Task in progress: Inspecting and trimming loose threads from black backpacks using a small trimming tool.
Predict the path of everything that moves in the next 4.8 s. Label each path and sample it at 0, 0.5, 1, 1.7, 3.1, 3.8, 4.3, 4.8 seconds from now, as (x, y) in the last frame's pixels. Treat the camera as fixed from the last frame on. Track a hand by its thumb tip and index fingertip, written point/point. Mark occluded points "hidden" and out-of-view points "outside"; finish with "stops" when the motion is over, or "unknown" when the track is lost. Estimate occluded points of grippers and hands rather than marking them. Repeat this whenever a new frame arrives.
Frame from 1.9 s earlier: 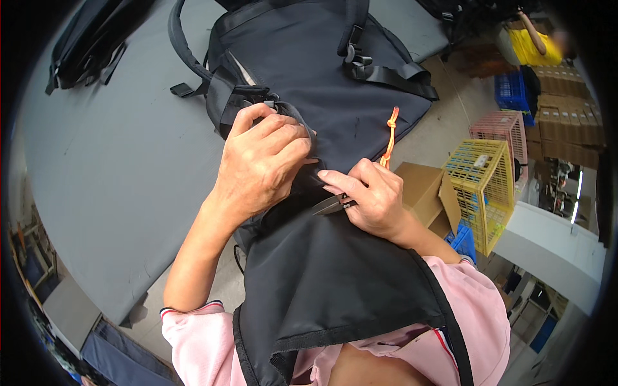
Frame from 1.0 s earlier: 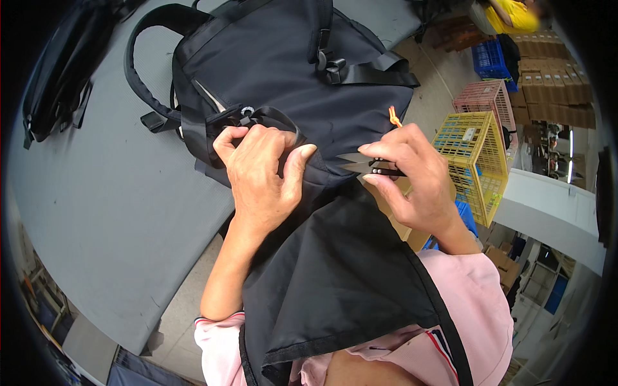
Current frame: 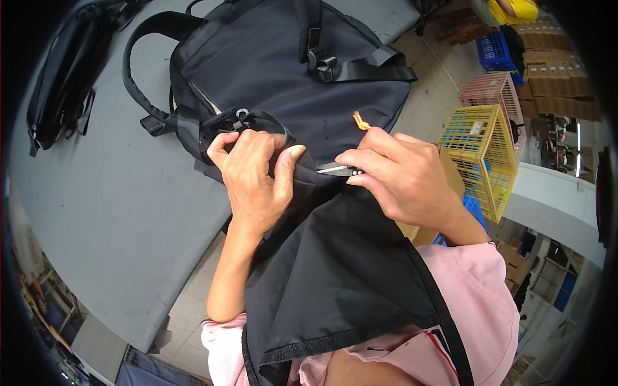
black backpack: (285, 87) (281, 113) (284, 97) (280, 92) (284, 100) (285, 98) (295, 94) (280, 109)
thread snips with orange cord: (346, 170) (407, 134) (396, 126) (377, 127) (402, 117) (391, 114) (396, 125) (374, 131)
left hand: (296, 146)/(283, 152) (235, 190)/(220, 195) (374, 150)/(380, 136) (345, 110)/(343, 82) (362, 85)/(344, 88) (359, 86)/(339, 87) (359, 93)/(350, 88) (331, 111)/(336, 89)
right hand: (357, 180)/(353, 159) (388, 135)/(399, 124) (388, 118)/(383, 121) (357, 127)/(363, 113) (399, 123)/(397, 108) (390, 121)/(392, 103) (389, 131)/(392, 113) (372, 139)/(372, 123)

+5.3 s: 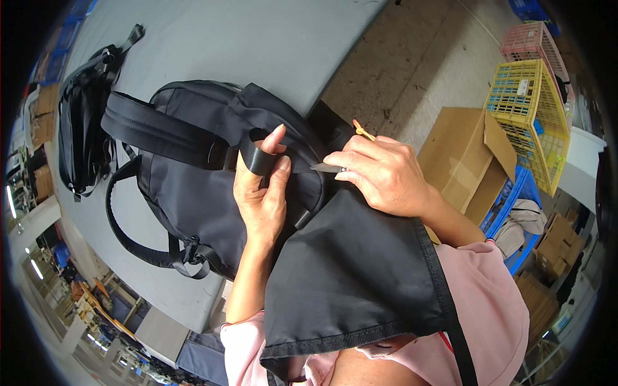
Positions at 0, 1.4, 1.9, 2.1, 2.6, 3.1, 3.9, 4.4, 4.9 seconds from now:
black backpack: (224, 179) (213, 197) (194, 203) (195, 203) (190, 207) (192, 210) (195, 207) (194, 207) (190, 206)
thread snips with orange cord: (337, 168) (304, 227) (237, 160) (236, 159) (243, 162) (209, 128) (246, 177) (256, 174) (226, 126)
left hand: (286, 160)/(281, 131) (198, 162)/(206, 152) (211, 178)/(217, 175) (214, 178)/(219, 178) (213, 185)/(221, 177) (229, 188)/(248, 171) (235, 190)/(239, 176) (235, 186)/(241, 174) (239, 202)/(266, 186)
right hand: (344, 173)/(336, 157) (314, 213)/(289, 210) (244, 169)/(228, 152) (239, 168)/(228, 151) (242, 170)/(229, 158) (198, 145)/(201, 137) (262, 180)/(244, 168) (260, 176)/(250, 162) (222, 148)/(218, 139)

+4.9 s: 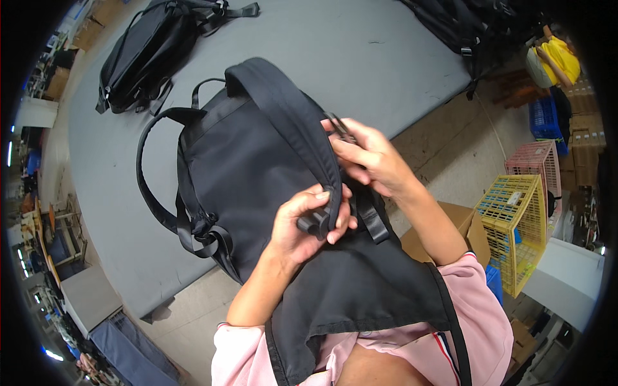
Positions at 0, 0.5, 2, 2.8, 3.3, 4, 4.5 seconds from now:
black backpack: (266, 174) (269, 168) (286, 176) (282, 176) (282, 161) (266, 154) (265, 155)
thread snips with orange cord: (342, 130) (337, 139) (385, 187) (389, 158) (383, 159) (373, 157) (350, 195)
left hand: (320, 192)/(346, 190) (348, 199)/(325, 188) (295, 165)/(271, 153) (356, 185)/(359, 183) (348, 144)/(353, 145) (345, 151)/(349, 155) (334, 154)/(348, 143)
right hand: (336, 144)/(322, 136) (312, 144)/(315, 131) (363, 198)/(379, 179) (374, 158)/(377, 143) (376, 163)/(386, 147) (378, 164)/(384, 150) (352, 178)/(345, 170)

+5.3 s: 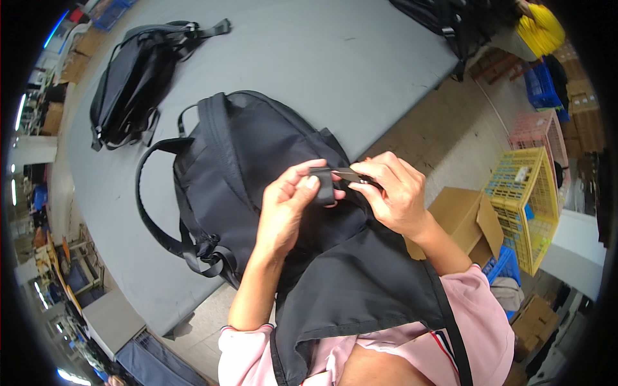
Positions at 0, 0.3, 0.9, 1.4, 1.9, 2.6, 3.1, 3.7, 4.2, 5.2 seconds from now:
black backpack: (261, 183) (265, 185) (248, 194) (262, 188) (342, 122) hidden hidden hidden hidden hidden
thread snips with orange cord: (355, 177) (394, 152) (282, 223) (348, 224) (413, 206) hidden hidden hidden (374, 86) (291, 80)
black backpack: (133, 82) (133, 82) (133, 82) (133, 82) (133, 82) (133, 82) (133, 82) (123, 82) (127, 74) (270, 162)
left hand: (318, 177)/(326, 162) (225, 197)/(209, 169) (239, 232)/(207, 208) (197, 195)/(190, 190) (292, 88)/(279, 61) unknown
right hand: (357, 184)/(358, 168) (379, 160)/(385, 147) (285, 229)/(265, 210) (353, 226)/(339, 211) (407, 196)/(400, 204) unknown

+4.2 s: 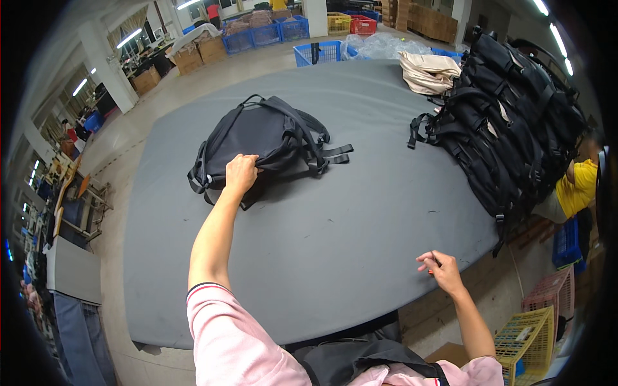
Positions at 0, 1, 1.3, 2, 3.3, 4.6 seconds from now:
thread snips with orange cord: (434, 261) (379, 233) (363, 226) (351, 214) (352, 211) (341, 209)
black backpack: (256, 140) (339, 287) (337, 303) (344, 277) (336, 270) (329, 263)
left hand: (255, 166)/(255, 159) (369, 356)/(373, 348) (340, 207)/(336, 198) (334, 203)/(335, 204) (335, 204)/(337, 205) (334, 203)/(337, 198)
right hand: (426, 260)/(421, 259) (364, 204)/(364, 201) (359, 226)/(361, 229) (351, 218)/(351, 211) (349, 215)/(350, 207) (341, 212)/(340, 207)

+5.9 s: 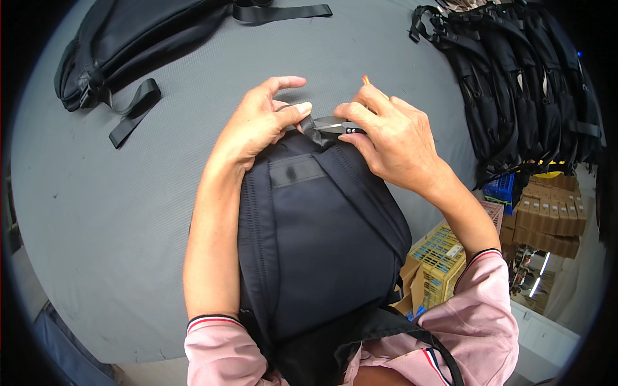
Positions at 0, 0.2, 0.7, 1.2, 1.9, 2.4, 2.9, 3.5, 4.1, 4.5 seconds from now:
thread snips with orange cord: (343, 127) (344, 128) (342, 124) (342, 129) (348, 142) (320, 127) (341, 129) (344, 128) (341, 130) (345, 125)
right hand: (349, 134)/(350, 118) (351, 133)/(350, 121) (347, 131)/(339, 115) (342, 141)/(340, 118) (355, 137)/(346, 124) (319, 134)/(311, 121) (343, 135)/(342, 116) (349, 137)/(342, 119) (346, 138)/(341, 123) (349, 132)/(350, 117)

